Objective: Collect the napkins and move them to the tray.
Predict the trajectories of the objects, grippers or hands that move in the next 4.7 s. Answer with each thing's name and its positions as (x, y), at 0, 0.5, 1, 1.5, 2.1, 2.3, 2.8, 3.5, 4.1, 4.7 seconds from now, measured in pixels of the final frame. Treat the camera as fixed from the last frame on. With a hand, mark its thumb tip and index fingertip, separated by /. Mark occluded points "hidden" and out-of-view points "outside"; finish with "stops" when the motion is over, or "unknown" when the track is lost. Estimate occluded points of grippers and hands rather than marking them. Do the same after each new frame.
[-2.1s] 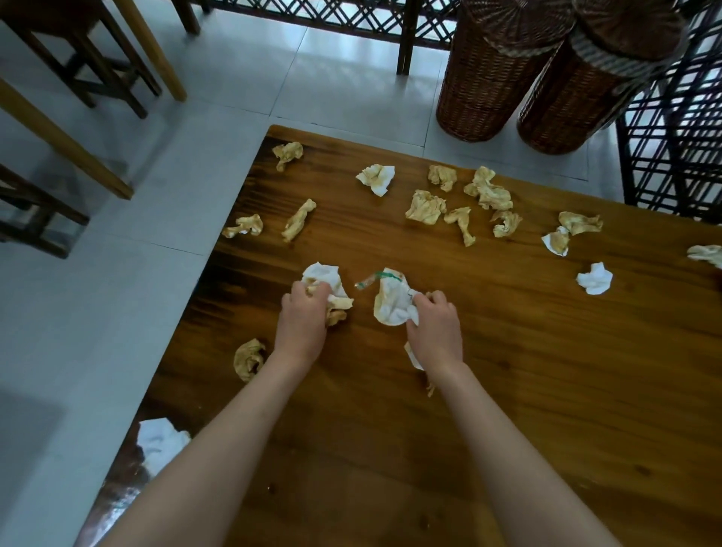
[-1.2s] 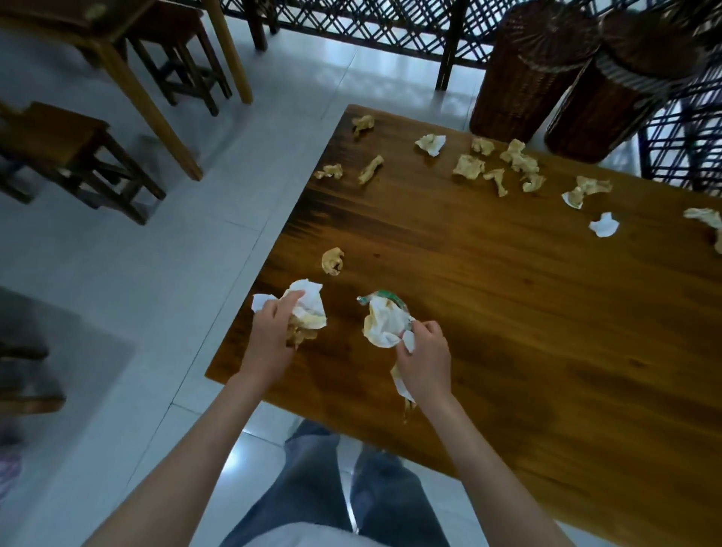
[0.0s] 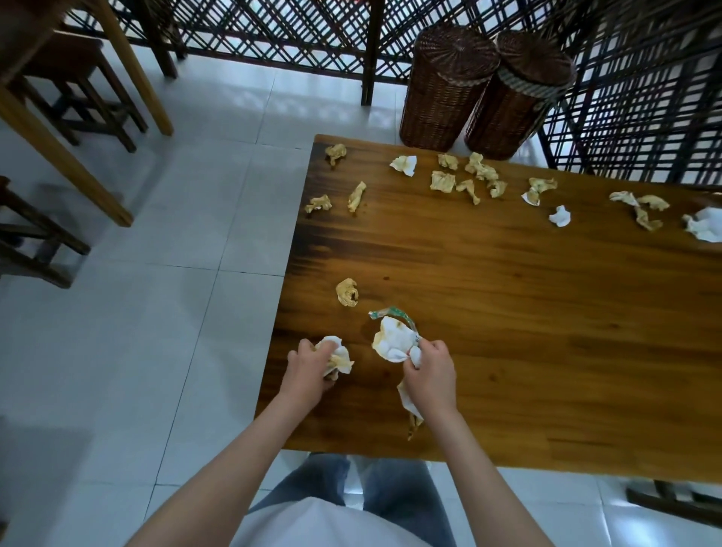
bunch of stained white napkins: (334, 356) (329, 303) (313, 282) (321, 216) (319, 235) (315, 213) (330, 184) (319, 224) (382, 247) (715, 404)
bunch of napkins with green wrapper: (396, 341) (368, 306) (327, 309) (363, 211) (345, 214) (374, 210) (394, 173) (396, 203) (462, 273) outside
left hand: (331, 375)/(337, 342) (333, 306)/(329, 276) (326, 269)/(318, 243) (334, 205)/(328, 175) (333, 208)/(328, 195) (335, 190)/(329, 174) (345, 167)/(343, 148) (340, 198)/(333, 187) (399, 250)/(395, 231) outside
right hand: (408, 355)/(412, 339) (382, 312)/(386, 289) (341, 303)/(337, 273) (376, 210)/(377, 197) (348, 207)/(353, 201) (376, 197)/(380, 199) (400, 166)/(405, 151) (407, 195)/(407, 184) (465, 278)/(476, 266) outside

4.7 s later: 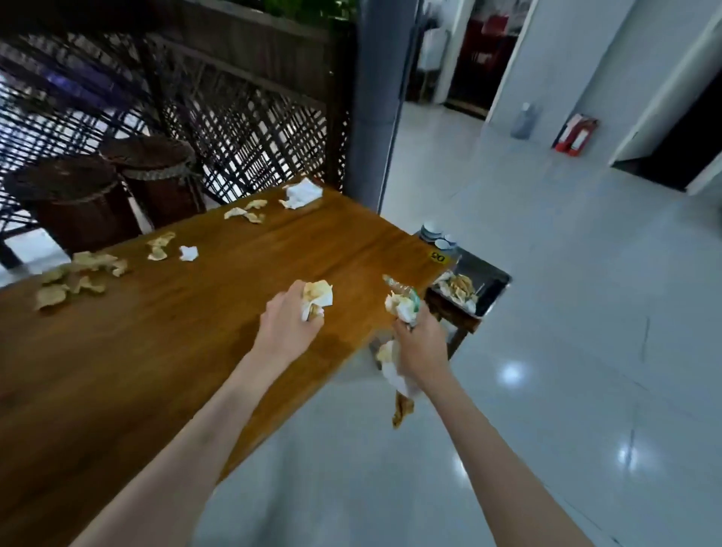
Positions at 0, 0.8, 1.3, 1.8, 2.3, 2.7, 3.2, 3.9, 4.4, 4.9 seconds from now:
bunch of stained white napkins: (316, 298) (456, 277) (455, 269) (441, 296) (440, 300) (439, 300) (439, 300) (439, 300) hidden hidden
bunch of napkins with green wrapper: (402, 308) (526, 265) (506, 248) (473, 269) (464, 281) (470, 288) (470, 288) (470, 288) hidden hidden
left hand: (320, 308)/(304, 283) (492, 264)/(487, 255) (485, 242)/(480, 237) (471, 266)/(459, 263) (474, 275)/(449, 267) (480, 272)/(453, 261) (490, 250)/(461, 234) (476, 258)/(444, 245) (378, 297)/(330, 286) (243, 285)/(192, 267)
right hand: (390, 314)/(401, 304) (533, 262)/(533, 262) (511, 240)/(510, 241) (478, 260)/(477, 262) (468, 277)/(467, 267) (484, 270)/(478, 257) (496, 248)/(483, 229) (469, 255)/(435, 230) (377, 294)/(341, 261) (260, 294)/(234, 259)

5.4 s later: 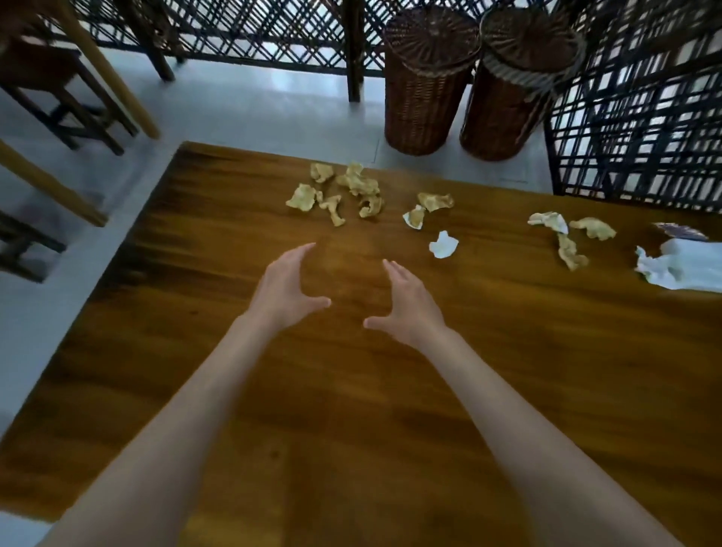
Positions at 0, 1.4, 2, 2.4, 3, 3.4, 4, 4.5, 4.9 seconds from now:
wad of brown napkins: (302, 197) (310, 193) (382, 201) (426, 221) (430, 221) (478, 217) (554, 224) (562, 224) (581, 232)
wad of brown napkins: (361, 186) (348, 211) (433, 226) (451, 234) (460, 244) (541, 253) (565, 248) (585, 253) (613, 269)
twisted brown napkin: (571, 253) (571, 253) (571, 253) (571, 253) (571, 253) (571, 253) (551, 268) hidden hidden
left hand: (332, 298)/(310, 239) (303, 202)/(308, 186) (379, 204)/(377, 200) (429, 237)/(428, 201) (424, 227)/(427, 207) (471, 223)/(467, 213) (542, 232)/(554, 207) (540, 229)/(540, 222) (560, 235)/(557, 226)
right hand: (362, 319)/(386, 255) (356, 215)/(351, 209) (443, 236)/(441, 216) (446, 250)/(457, 224) (458, 247)/(458, 237) (538, 238)/(538, 246) (549, 249)/(585, 222) (593, 245)/(601, 245) (597, 268)/(637, 257)

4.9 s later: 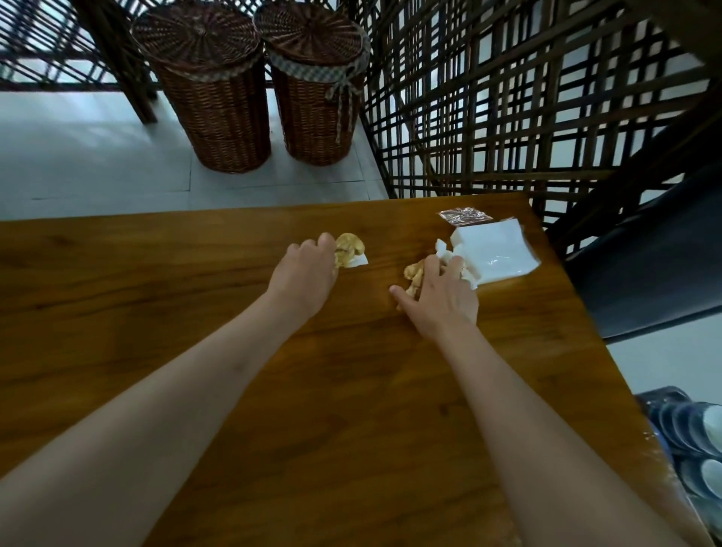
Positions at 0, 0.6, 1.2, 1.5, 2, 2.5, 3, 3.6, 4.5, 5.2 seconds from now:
wad of brown napkins: (350, 250) (336, 272) (329, 452) outside outside outside outside outside outside outside
wad of brown napkins: (415, 276) (424, 314) outside outside outside outside outside outside outside hidden
left hand: (333, 258)/(328, 245) (317, 295)/(313, 279) outside outside outside outside outside outside outside outside
right hand: (393, 284)/(432, 258) (420, 316)/(430, 319) outside outside outside outside outside outside outside outside

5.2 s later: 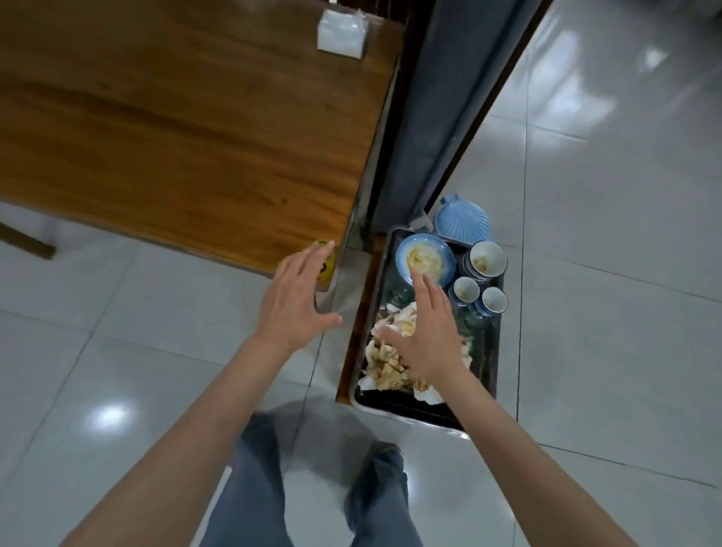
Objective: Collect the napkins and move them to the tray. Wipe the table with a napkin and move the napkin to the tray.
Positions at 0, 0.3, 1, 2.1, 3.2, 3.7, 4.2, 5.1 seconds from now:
clean white napkin: hidden hidden hidden (344, 33) outside outside outside (258, 80)
left hand: (344, 315)/(330, 239) (211, 251)/(188, 168) (181, 110)/(161, 31) (330, 56)/(326, 1) (327, 58)/(323, 10) (324, 60)/(314, 11) (257, 75)/(241, 12) (234, 92)/(235, 66)
right hand: (377, 323)/(415, 265) (270, 253)/(316, 186) (213, 112)/(255, 62) (355, 26)/(358, 16) outside outside outside (259, 74)/(263, 71)

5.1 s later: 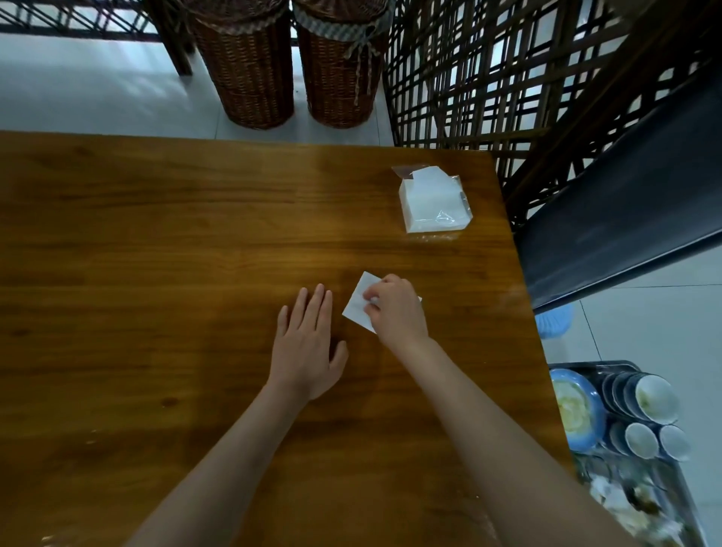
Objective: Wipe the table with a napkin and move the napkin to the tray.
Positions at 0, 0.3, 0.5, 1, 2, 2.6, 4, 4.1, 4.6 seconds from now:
clean white napkin: (365, 301) (361, 324) (373, 338) (447, 254) (448, 293) (478, 403) (449, 512) (452, 503) (463, 515)
left hand: (343, 333)/(327, 289) (342, 336)/(327, 291) (341, 334)/(327, 288) (397, 279)/(398, 247) (400, 292)/(393, 257) (398, 408)/(394, 363) (402, 507)/(398, 453) (403, 505)/(400, 452) (383, 512)/(383, 459)
right hand: (368, 297)/(364, 284) (370, 317)/(363, 319) (385, 330)/(376, 332) (462, 244)/(456, 241) (466, 289)/(456, 286) (497, 408)/(487, 399) (466, 507)/(452, 499) (473, 496)/(460, 486) (476, 509)/(469, 499)

